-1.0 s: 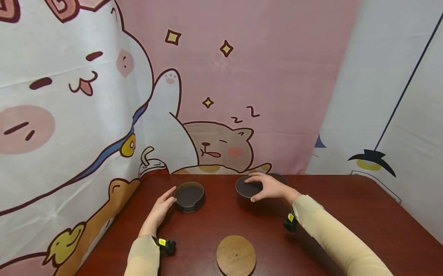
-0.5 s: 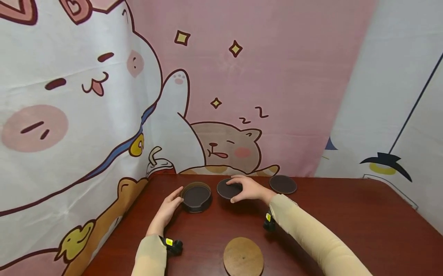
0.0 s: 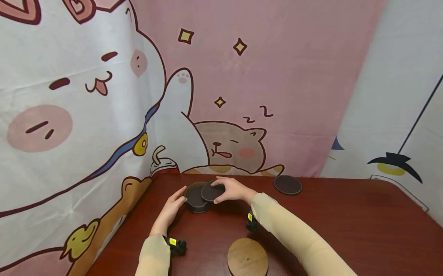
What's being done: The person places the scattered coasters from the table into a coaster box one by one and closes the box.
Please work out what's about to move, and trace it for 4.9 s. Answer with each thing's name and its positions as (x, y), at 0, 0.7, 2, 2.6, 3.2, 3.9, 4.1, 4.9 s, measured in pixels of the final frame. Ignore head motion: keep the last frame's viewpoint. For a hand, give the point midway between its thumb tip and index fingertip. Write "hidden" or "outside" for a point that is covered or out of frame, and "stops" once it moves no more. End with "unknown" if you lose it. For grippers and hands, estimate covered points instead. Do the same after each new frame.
dark round coaster: (213, 192) (199, 195) stops
dark round coaster: (287, 185) (287, 185) (287, 184) (286, 183) (284, 184) (281, 172) (281, 169) (264, 174)
right hand: (217, 195) (226, 191) (291, 180) (289, 184) (289, 184) (283, 173) (283, 171) (266, 176)

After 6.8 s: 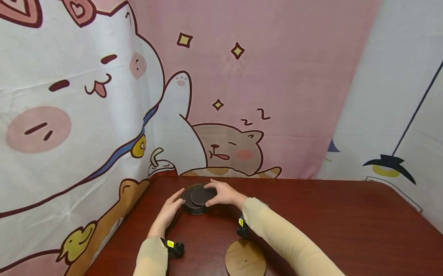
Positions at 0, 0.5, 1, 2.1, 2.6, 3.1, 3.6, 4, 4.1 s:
round wooden box lid: (246, 259) (246, 259) (246, 259) (246, 259) (245, 261) (245, 261) (245, 260) (247, 251) (249, 248)
right hand: (210, 196) (211, 196) (212, 198) (253, 257) (252, 267) (252, 268) (253, 267) (254, 257) (255, 253)

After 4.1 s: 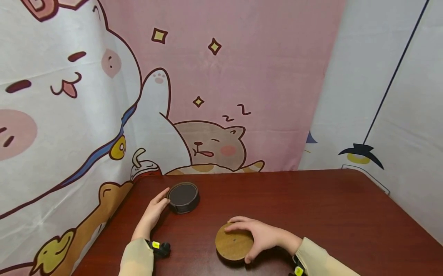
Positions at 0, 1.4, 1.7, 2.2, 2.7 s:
round wooden box lid: (235, 242) (239, 195) (230, 198) (216, 198) (201, 193)
right hand: (240, 246) (245, 202) (236, 205) (220, 203) (205, 197)

